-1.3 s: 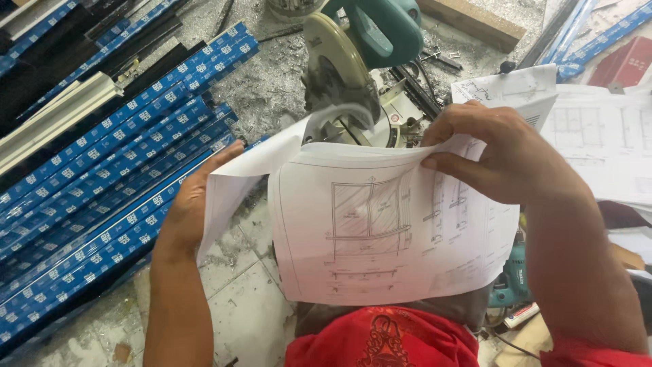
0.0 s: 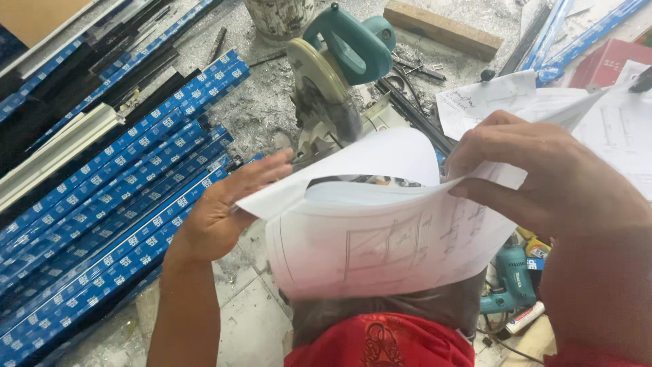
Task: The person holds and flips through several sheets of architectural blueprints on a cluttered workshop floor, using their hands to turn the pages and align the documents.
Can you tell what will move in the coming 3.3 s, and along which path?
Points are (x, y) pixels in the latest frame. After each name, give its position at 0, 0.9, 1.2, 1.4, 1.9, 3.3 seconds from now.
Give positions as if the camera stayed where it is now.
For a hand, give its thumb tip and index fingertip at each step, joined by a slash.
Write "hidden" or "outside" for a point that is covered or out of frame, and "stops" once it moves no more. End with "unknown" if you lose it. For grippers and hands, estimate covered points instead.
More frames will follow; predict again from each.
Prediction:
stack of white blueprint sheets: (387, 224) (389, 225) (385, 236) (389, 225) (365, 213) (637, 144)
left hand: (268, 199)/(283, 157) (308, 258)/(316, 229) (312, 264)/(327, 234) (314, 256)/(316, 216) (301, 220)/(285, 183) outside/(628, 85)
right hand: (456, 188)/(451, 181) (416, 201)/(417, 113) (418, 196)/(411, 165) (427, 178)/(453, 174) (543, 147)/(551, 87) outside

